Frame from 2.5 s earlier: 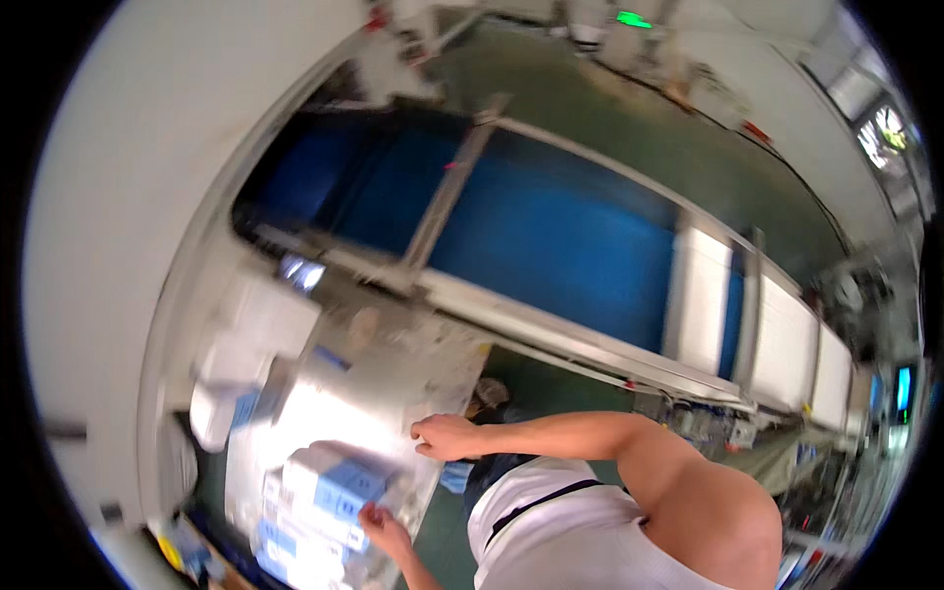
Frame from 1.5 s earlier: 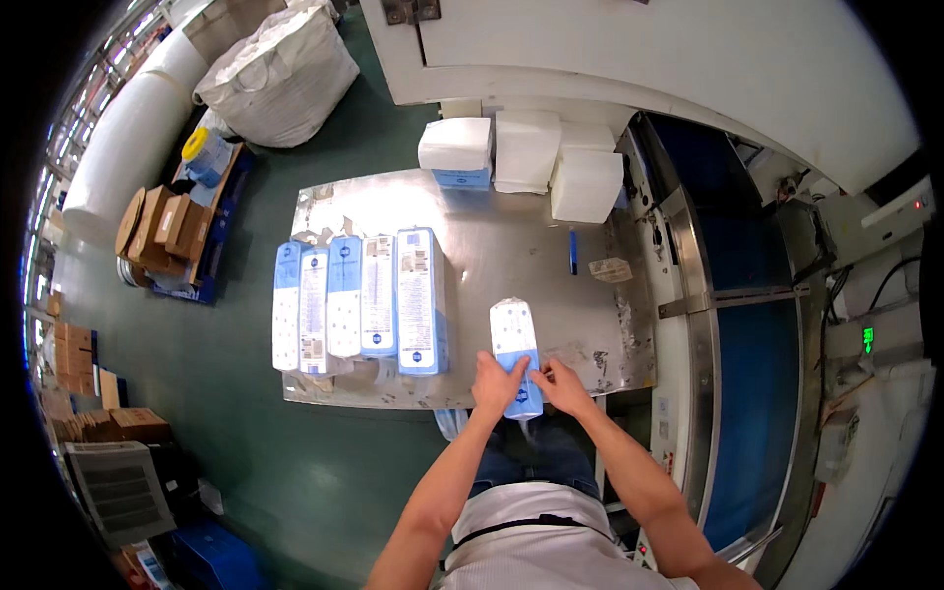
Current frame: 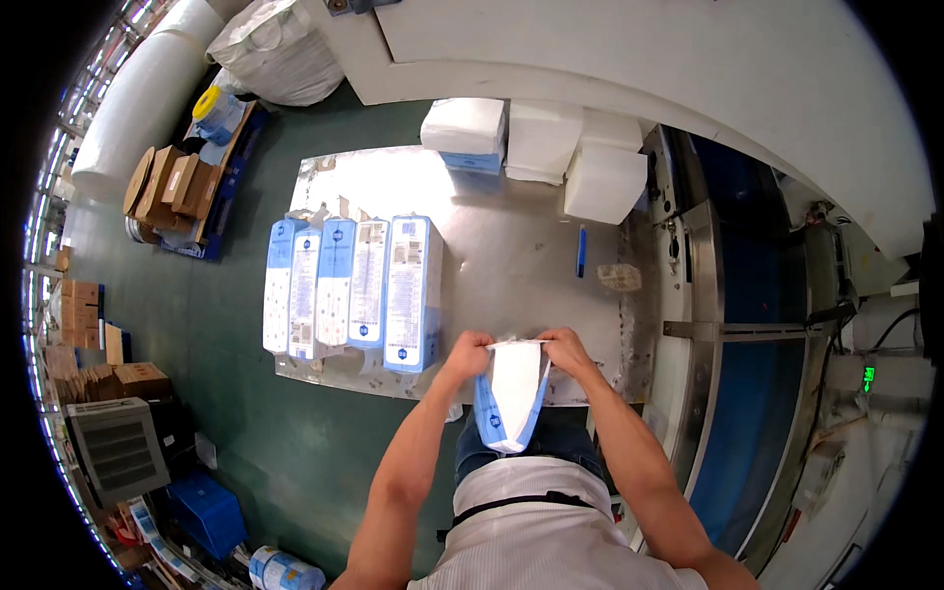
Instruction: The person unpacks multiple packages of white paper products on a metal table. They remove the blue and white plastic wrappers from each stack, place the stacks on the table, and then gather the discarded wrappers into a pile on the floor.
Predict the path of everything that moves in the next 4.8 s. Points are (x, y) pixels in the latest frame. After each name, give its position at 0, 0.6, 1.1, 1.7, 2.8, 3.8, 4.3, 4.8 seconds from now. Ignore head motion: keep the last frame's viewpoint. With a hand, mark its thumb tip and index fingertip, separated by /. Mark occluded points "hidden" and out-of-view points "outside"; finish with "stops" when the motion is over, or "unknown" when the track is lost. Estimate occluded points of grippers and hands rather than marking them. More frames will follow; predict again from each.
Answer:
long white paper towel stack: (515, 386) (515, 354) (497, 323) (493, 317) (521, 363) (467, 453) (514, 357) (518, 357)
blue and white plastic wrapper: (504, 413) (517, 401) (517, 359) (516, 351) (525, 346) (445, 409) stops
left hand: (482, 354)/(494, 355) (485, 365)/(476, 367) (487, 381)/(495, 381) (500, 375)/(505, 373) (489, 389)/(464, 369) (458, 493)/(406, 479) (479, 364)/(464, 361) (483, 391)/(448, 351)
right hand: (542, 348)/(535, 342) (542, 353)/(555, 341) (540, 360)/(533, 371) (544, 355)/(537, 357) (566, 377)/(576, 360) (512, 443)/(497, 387) (559, 352)/(565, 324) (561, 377)/(582, 330)

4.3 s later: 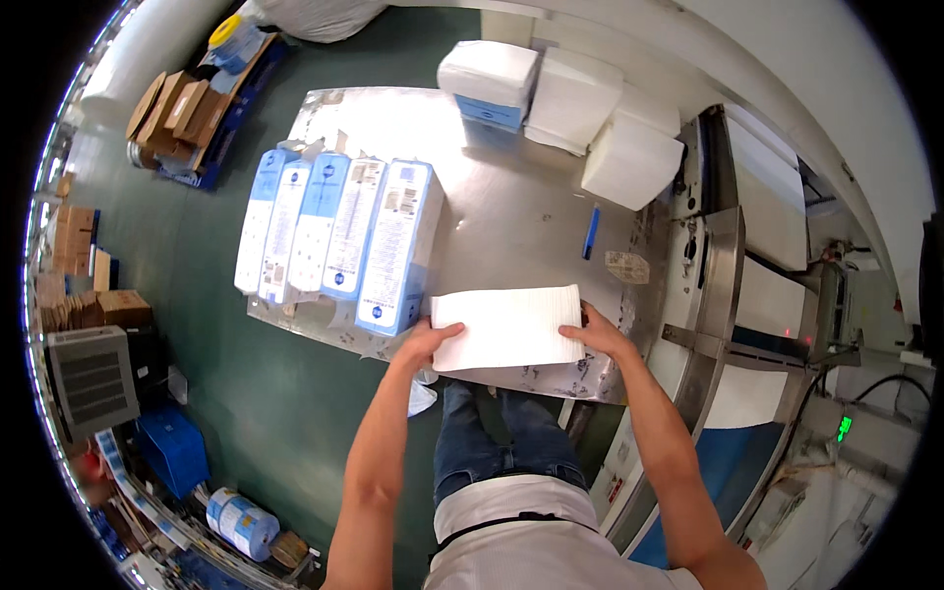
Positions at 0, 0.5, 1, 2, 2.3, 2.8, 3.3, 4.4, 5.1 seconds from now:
long white paper towel stack: (506, 327) (512, 328) (509, 325) (500, 295) (486, 289) stops
small bunch of white paper towels: (633, 162) (633, 162) (633, 162) (633, 162) (633, 162) (633, 162) (624, 164) (684, 134) (597, 318)
left hand: (467, 330)/(452, 323) (467, 359)/(436, 311) (470, 350)/(434, 300) (456, 305)/(430, 264) (469, 337)/(461, 306) (540, 333)/(552, 313) (543, 336)/(551, 315) (543, 334)/(551, 315) (535, 332)/(546, 312)
right hand: (556, 331)/(567, 301) (553, 359)/(584, 311) (549, 359)/(567, 324) (532, 325)/(566, 291) (521, 320)/(554, 287) (565, 310)/(565, 290) (629, 186)/(631, 144) (696, 171)/(710, 135) (623, 328)/(603, 313)

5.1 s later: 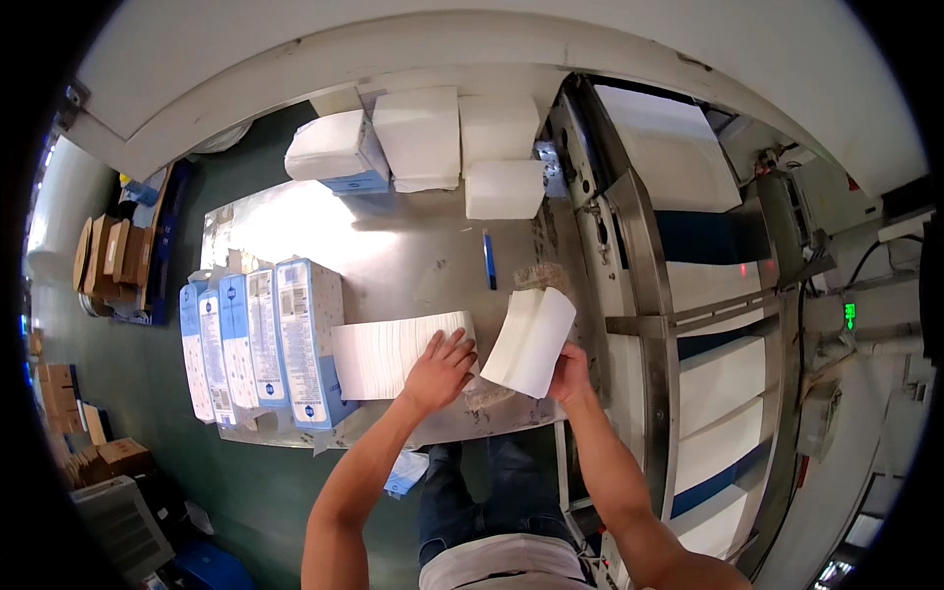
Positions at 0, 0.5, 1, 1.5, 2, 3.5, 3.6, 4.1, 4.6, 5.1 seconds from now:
long white paper towel stack: (401, 355) (401, 355) (401, 355) (402, 357) (404, 356) (451, 356) (452, 355) (450, 356) (455, 353) (454, 390)
small bunch of white paper towels: (529, 341) (528, 349) (502, 349) (502, 348) (496, 335) (532, 341) (535, 342) (530, 339) (554, 340) (537, 369)
left hand: (470, 377)/(473, 355) (470, 377)/(477, 354) (473, 374)/(493, 348) (477, 380)/(488, 346) (470, 379)/(468, 343) (395, 358)/(370, 356) (393, 358)/(370, 353) (407, 362)/(399, 349) (408, 392)/(394, 370) (417, 397)/(402, 380)
right hand: (557, 341)/(533, 333) (554, 352)/(535, 337) (520, 342)/(516, 326) (504, 349)/(520, 326) (479, 344)/(516, 314) (514, 346)/(524, 323) (518, 343)/(528, 323) (516, 349)/(526, 317) (528, 375)/(543, 347) (522, 381)/(539, 349)

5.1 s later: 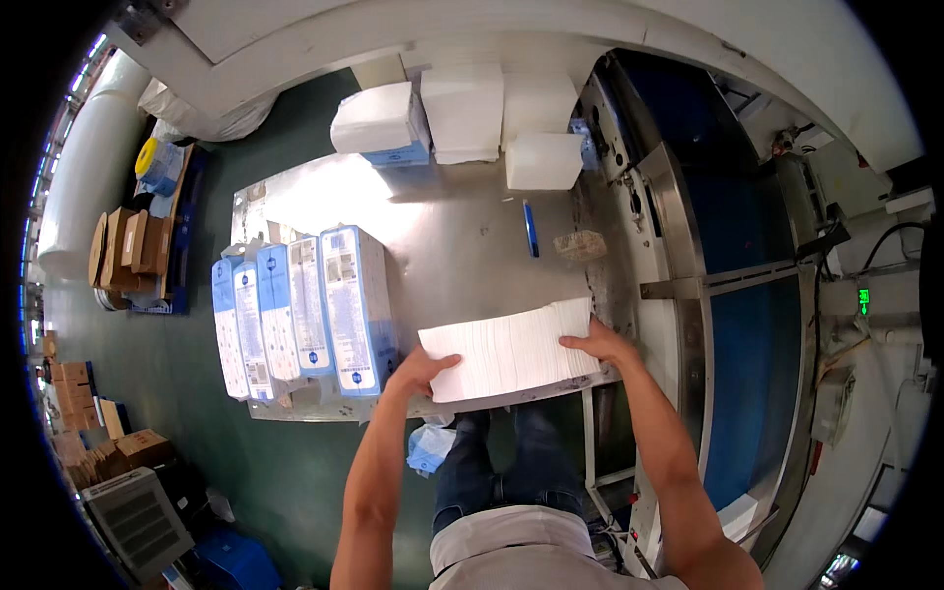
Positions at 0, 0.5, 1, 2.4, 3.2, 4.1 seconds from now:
long white paper towel stack: (499, 354) (499, 358) (774, 377) (734, 532) hidden hidden
blue and white printed plastic wrapper: (357, 308) (357, 308) (357, 308) (361, 291) (447, 354) (477, 401)
small bunch of white paper towels: (575, 333) (571, 340) (811, 368) hidden hidden hidden
left hand: (460, 364)/(443, 349) (462, 360)/(446, 343) (715, 392)/(693, 347) (384, 369)/(347, 362) (430, 360)/(424, 368) (413, 335)/(413, 314)
right hand: (561, 345)/(574, 315) (556, 353)/(575, 315) (794, 374)/(808, 341) (423, 394)/(432, 383) (448, 362)/(459, 362) (466, 325)/(463, 314)

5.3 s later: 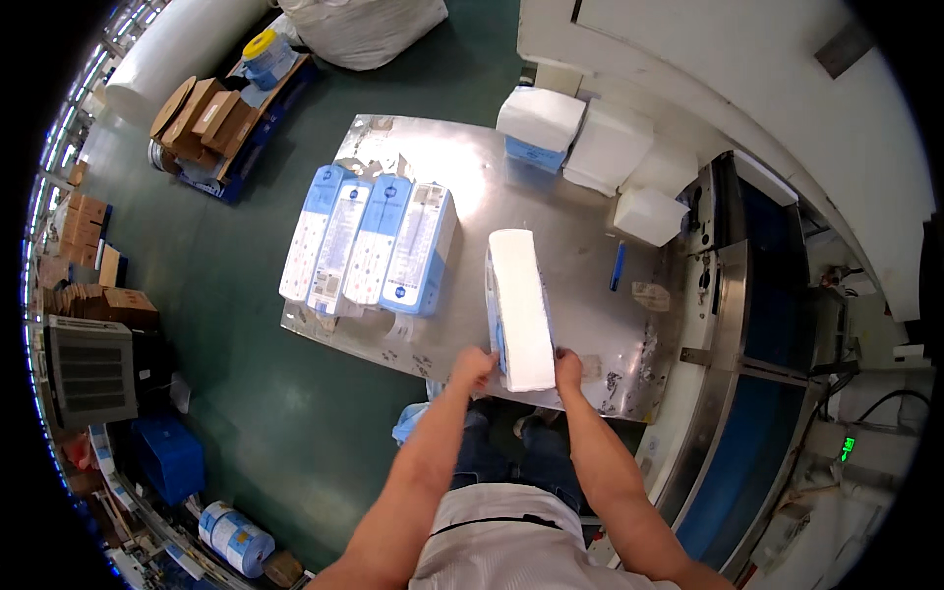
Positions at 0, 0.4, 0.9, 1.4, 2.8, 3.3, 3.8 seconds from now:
blue and white printed plastic wrapper: (496, 317) (499, 314) (537, 334) (536, 320) (388, 420) stops
long white paper towel stack: (521, 310) (520, 303) (532, 373) (537, 367) (522, 354) (523, 347) (517, 347)
left hand: (490, 357)/(487, 358) (516, 233)/(502, 225) (487, 366)/(465, 350) (492, 374)/(466, 354) (468, 350)/(450, 343) (469, 376)/(440, 336) (465, 366)/(445, 329)
right hand: (545, 346)/(549, 358) (542, 346)/(517, 354) (568, 379)/(587, 369) (571, 374)/(586, 346) (580, 343)/(587, 326) (577, 377)/(603, 339) (572, 372)/(585, 349)

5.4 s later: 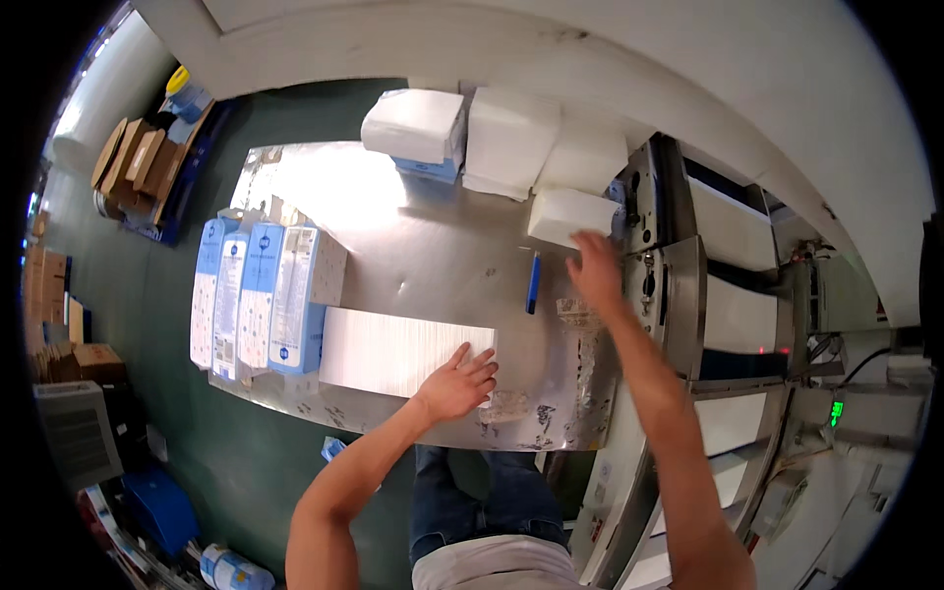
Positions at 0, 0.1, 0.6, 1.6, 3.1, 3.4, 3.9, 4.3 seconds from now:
thin bunch of white paper towels: (572, 215) (569, 212) (565, 213) (562, 216) (562, 214) (560, 214) (560, 210) (622, 179)
right hand: (565, 273)/(569, 246) (574, 237)/(573, 205) (579, 206)/(584, 180) (582, 197)/(579, 179) (572, 230)/(577, 216) (570, 230)/(568, 213) (576, 217)/(566, 192) (636, 208)/(637, 171)

